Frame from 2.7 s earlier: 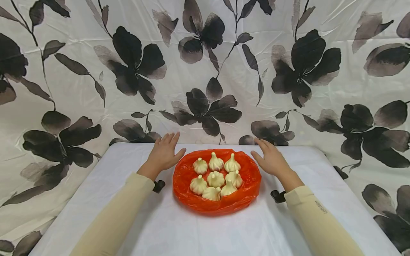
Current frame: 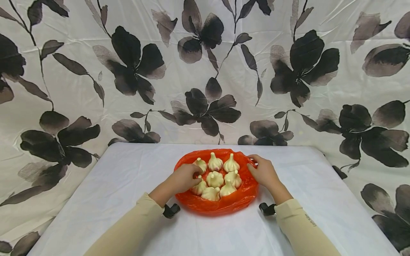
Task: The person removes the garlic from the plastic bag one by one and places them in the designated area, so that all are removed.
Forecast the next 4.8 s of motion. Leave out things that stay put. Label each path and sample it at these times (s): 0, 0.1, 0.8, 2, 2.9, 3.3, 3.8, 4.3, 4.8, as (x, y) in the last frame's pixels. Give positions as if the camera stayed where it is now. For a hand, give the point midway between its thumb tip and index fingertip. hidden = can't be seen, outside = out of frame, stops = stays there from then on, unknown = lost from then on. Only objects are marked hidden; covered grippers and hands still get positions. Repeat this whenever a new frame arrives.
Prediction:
white garlic bulb: (199, 187) (199, 186) (199, 182) (170, 155) (135, 160) (126, 165) (122, 167) stops
left hand: (197, 177) (197, 177) (194, 169) (162, 143) (127, 149) (116, 154) (112, 157) (115, 158) (125, 153)

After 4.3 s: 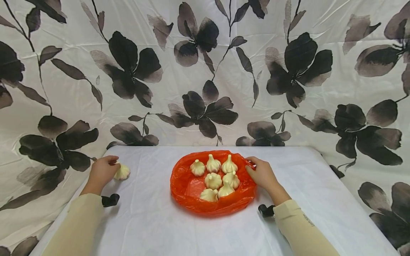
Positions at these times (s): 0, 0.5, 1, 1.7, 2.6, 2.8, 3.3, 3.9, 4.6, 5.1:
left hand: (113, 161) (124, 156) (138, 152) (158, 150) (181, 160) (186, 163) (197, 169) (205, 174) (208, 176) (204, 172)

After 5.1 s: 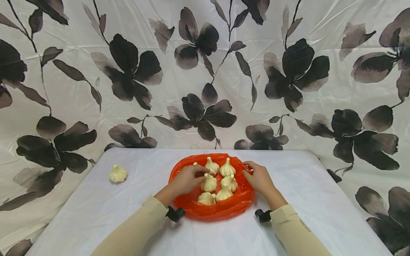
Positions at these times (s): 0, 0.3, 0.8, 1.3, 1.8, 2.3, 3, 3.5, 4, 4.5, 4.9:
white garlic bulb: (209, 183) (204, 179) (194, 173) (179, 166) (160, 167) (148, 171) (138, 175) (131, 178) (124, 183) (113, 188) (111, 190)
left hand: (203, 174) (198, 170) (187, 163) (170, 155) (151, 156) (139, 160) (129, 164) (121, 168) (114, 172) (103, 178) (100, 181)

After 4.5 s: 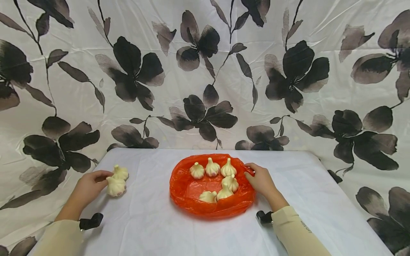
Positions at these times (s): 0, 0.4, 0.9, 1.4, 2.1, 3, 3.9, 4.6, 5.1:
left hand: (106, 177) (103, 180) (103, 176) (117, 167) (147, 167) (184, 177) (207, 187) (208, 195) (208, 196)

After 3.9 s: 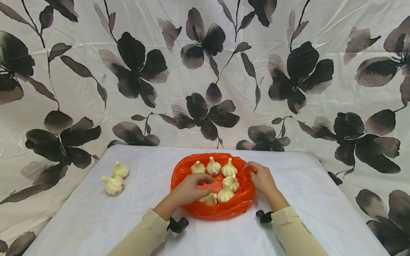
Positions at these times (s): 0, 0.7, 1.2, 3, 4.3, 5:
white garlic bulb: (209, 199) (209, 199) (210, 199) (179, 169) (139, 167) (133, 174)
left hand: (208, 185) (209, 194) (209, 194) (175, 159) (135, 157) (129, 163)

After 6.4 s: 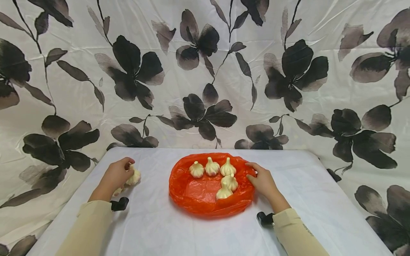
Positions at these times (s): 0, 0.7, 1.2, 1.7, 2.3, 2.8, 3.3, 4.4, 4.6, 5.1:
left hand: (130, 166) (134, 163) (146, 158) (162, 160) (180, 166) (191, 170) (203, 175) (220, 184) (220, 184) (216, 179)

